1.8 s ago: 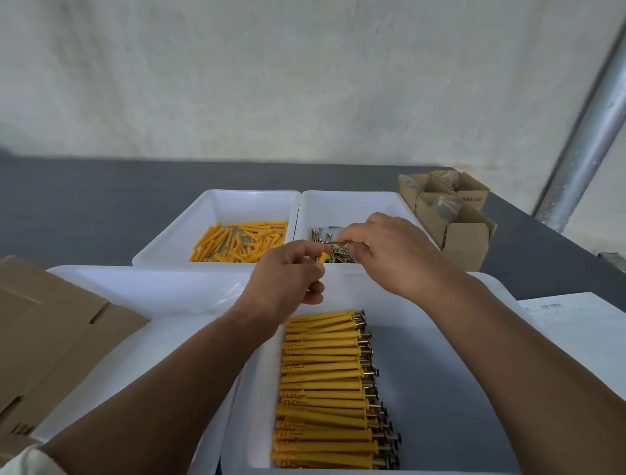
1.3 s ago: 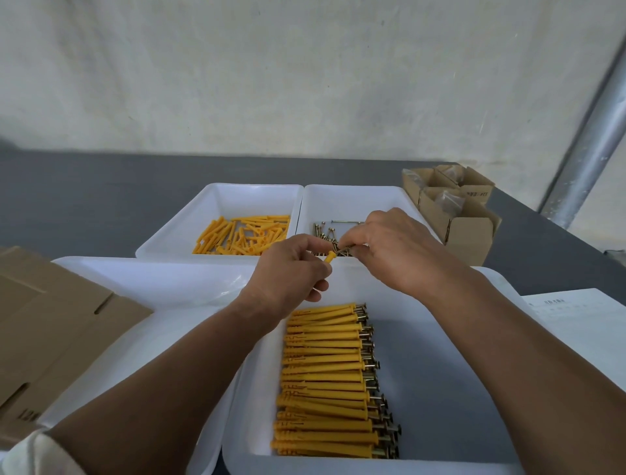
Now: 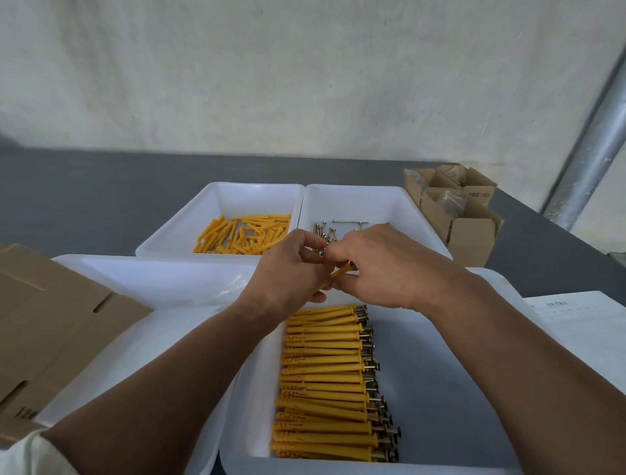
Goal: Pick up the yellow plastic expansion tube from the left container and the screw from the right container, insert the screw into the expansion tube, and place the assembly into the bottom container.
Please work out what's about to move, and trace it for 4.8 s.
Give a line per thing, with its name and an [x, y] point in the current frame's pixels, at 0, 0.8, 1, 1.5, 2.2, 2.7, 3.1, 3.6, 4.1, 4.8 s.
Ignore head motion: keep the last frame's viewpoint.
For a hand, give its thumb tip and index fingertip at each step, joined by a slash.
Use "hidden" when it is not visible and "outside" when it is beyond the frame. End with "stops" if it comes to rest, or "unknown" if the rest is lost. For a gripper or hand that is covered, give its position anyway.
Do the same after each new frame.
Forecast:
yellow plastic expansion tube: [334, 276] [318, 305] [316, 314] [317, 313] [327, 314] stops
yellow plastic expansion tube: hidden hidden hidden hidden hidden hidden hidden hidden [251, 203] [321, 277]
left hand: [332, 266]/[328, 247] [320, 248]/[312, 232] [318, 248]/[312, 234] [317, 251]/[312, 236] [314, 255]/[311, 239] [251, 227]/[240, 231] [249, 235]/[226, 249] [240, 226]/[235, 246] [249, 185]/[247, 172] [325, 267]/[320, 220]
right hand: [324, 275]/[317, 267] [346, 298]/[337, 301] [340, 304]/[333, 307] [336, 298]/[329, 306] [356, 249]/[363, 258] [355, 251]/[360, 254] [356, 256]/[360, 256] [357, 251]/[361, 261] [355, 249]/[359, 259] [353, 246]/[366, 264]

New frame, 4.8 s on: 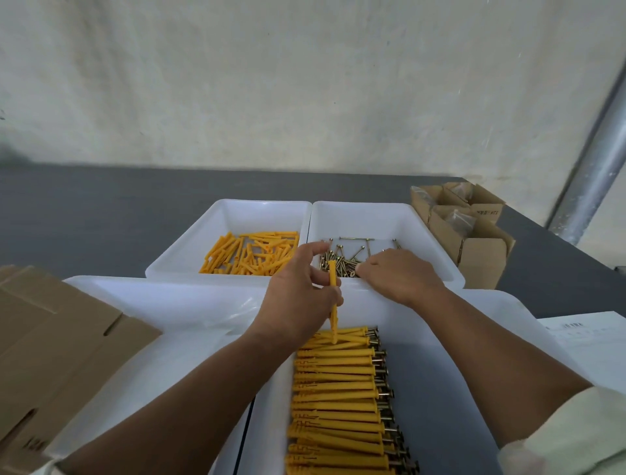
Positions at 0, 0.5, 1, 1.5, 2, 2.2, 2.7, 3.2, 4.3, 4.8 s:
yellow plastic expansion tube: [334, 300] [342, 297] [345, 298] [345, 298] [343, 288] [346, 295] [353, 333] [353, 331] hidden hidden
long metal screw: hidden [356, 264] [370, 245] [364, 246] [355, 267] [361, 273] hidden hidden hidden hidden
left hand: [337, 289]/[331, 242] [349, 297]/[348, 263] [350, 302]/[352, 272] [350, 302]/[355, 274] [345, 291]/[344, 270] [345, 297]/[346, 272] [345, 325]/[358, 315] [338, 327]/[348, 318] [338, 324]/[348, 317] [335, 305]/[352, 294]
right hand: [364, 266]/[377, 285] [362, 266]/[363, 278] [372, 228]/[375, 205] [365, 233]/[368, 215] [350, 249]/[351, 261] [357, 277]/[340, 279] [373, 328]/[368, 333] [373, 339]/[375, 336] [355, 259]/[367, 279] [342, 264]/[356, 272]

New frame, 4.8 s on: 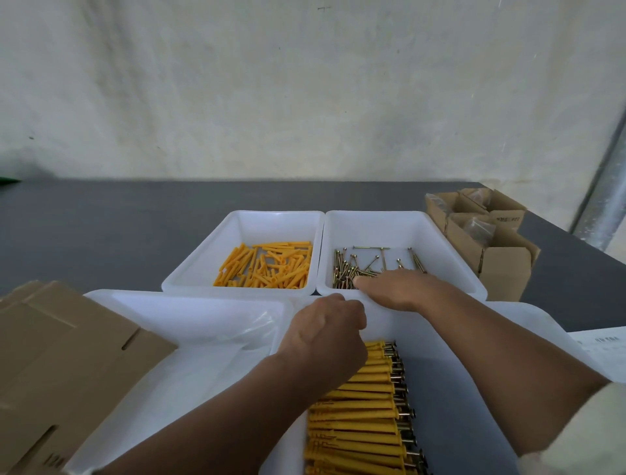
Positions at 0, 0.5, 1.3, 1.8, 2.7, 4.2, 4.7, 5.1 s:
yellow plastic expansion tube: hidden hidden hidden hidden [322, 272] [276, 265] [287, 261] [304, 262]
long metal screw: hidden hidden hidden hidden [375, 264] [333, 261] [338, 269] [341, 283]
left hand: [350, 319]/[367, 307] [281, 254]/[301, 253] [276, 269]/[266, 266] [271, 264]/[279, 259] [325, 277]/[328, 274] [292, 265]/[293, 260] [308, 261]/[310, 261] [324, 267]/[321, 272]
right hand: [356, 276]/[370, 283] [359, 278]/[369, 284] [362, 281]/[372, 283] [363, 277]/[376, 288] [374, 271]/[371, 281] [359, 258]/[347, 256] [356, 275]/[341, 265] [341, 284]/[331, 276]

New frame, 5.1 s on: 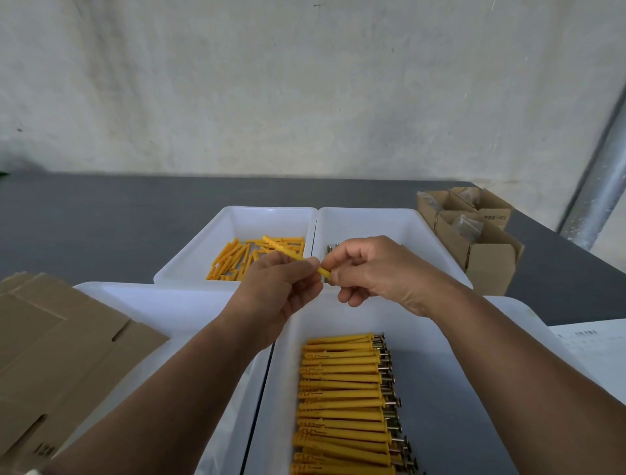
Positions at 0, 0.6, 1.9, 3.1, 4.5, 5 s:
yellow plastic expansion tube: [295, 257] [333, 305] [339, 338] [339, 338] hidden hidden
yellow plastic expansion tube: hidden hidden hidden hidden [337, 322] [331, 345]
left hand: [315, 261]/[312, 265] [289, 262]/[286, 254] [292, 273]/[285, 280] [273, 272]/[288, 273] [348, 277]/[348, 279] [350, 276]/[358, 284]
right hand: [331, 277]/[321, 269] [362, 307]/[362, 309] [360, 263]/[378, 287] [362, 278]/[363, 290] [364, 273]/[381, 290] [365, 238]/[360, 240]

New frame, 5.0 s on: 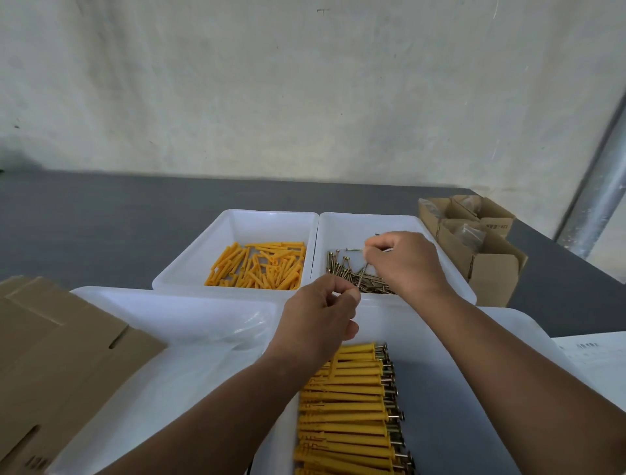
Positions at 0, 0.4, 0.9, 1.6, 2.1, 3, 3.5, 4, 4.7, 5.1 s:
yellow plastic expansion tube: [335, 356] [325, 364] [354, 299] [354, 300] [355, 298] [357, 301] [355, 318] [344, 341] stops
long metal screw: [365, 265] [373, 270] [373, 266] [372, 267] [364, 280] [361, 288] hidden hidden hidden hidden
left hand: [354, 286]/[362, 294] [354, 288]/[361, 292] [359, 297]/[367, 286] [361, 298]/[362, 285] [359, 296]/[357, 285] [362, 301]/[354, 288] [360, 296]/[348, 281] [350, 277]/[338, 267] [347, 274]/[342, 275] [344, 267]/[343, 278]
right hand: [369, 247]/[364, 248] [374, 258]/[376, 244] [373, 255]/[379, 229] [375, 255]/[381, 240] [368, 264]/[364, 260] [363, 277]/[340, 280] [362, 306]/[351, 306] [379, 323]/[364, 327] [359, 274]/[362, 289] [343, 276]/[357, 283]

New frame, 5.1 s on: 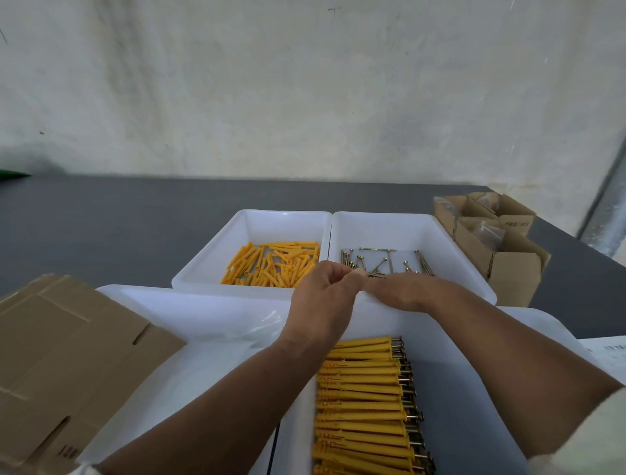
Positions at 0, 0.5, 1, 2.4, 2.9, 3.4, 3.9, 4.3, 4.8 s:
yellow plastic expansion tube: hidden hidden hidden [283, 227] [353, 300] [352, 321] [352, 324] [351, 329] [350, 330]
long metal screw: hidden hidden hidden hidden hidden [390, 259] [387, 260] [388, 261] [375, 272]
left hand: [360, 266]/[359, 276] [272, 257]/[283, 255] [281, 278]/[281, 276] [287, 230]/[287, 228] [355, 271]/[357, 271] [364, 291]/[361, 295] [368, 295]/[364, 297] [370, 299]/[368, 298] [372, 301]/[369, 299]
right hand: [358, 275]/[371, 282] [364, 280]/[369, 295] [366, 282]/[376, 298] [372, 278]/[371, 289] [378, 262]/[376, 274] [407, 226]/[400, 234] [409, 221]/[398, 231] [409, 221]/[400, 231] [380, 249]/[373, 262]

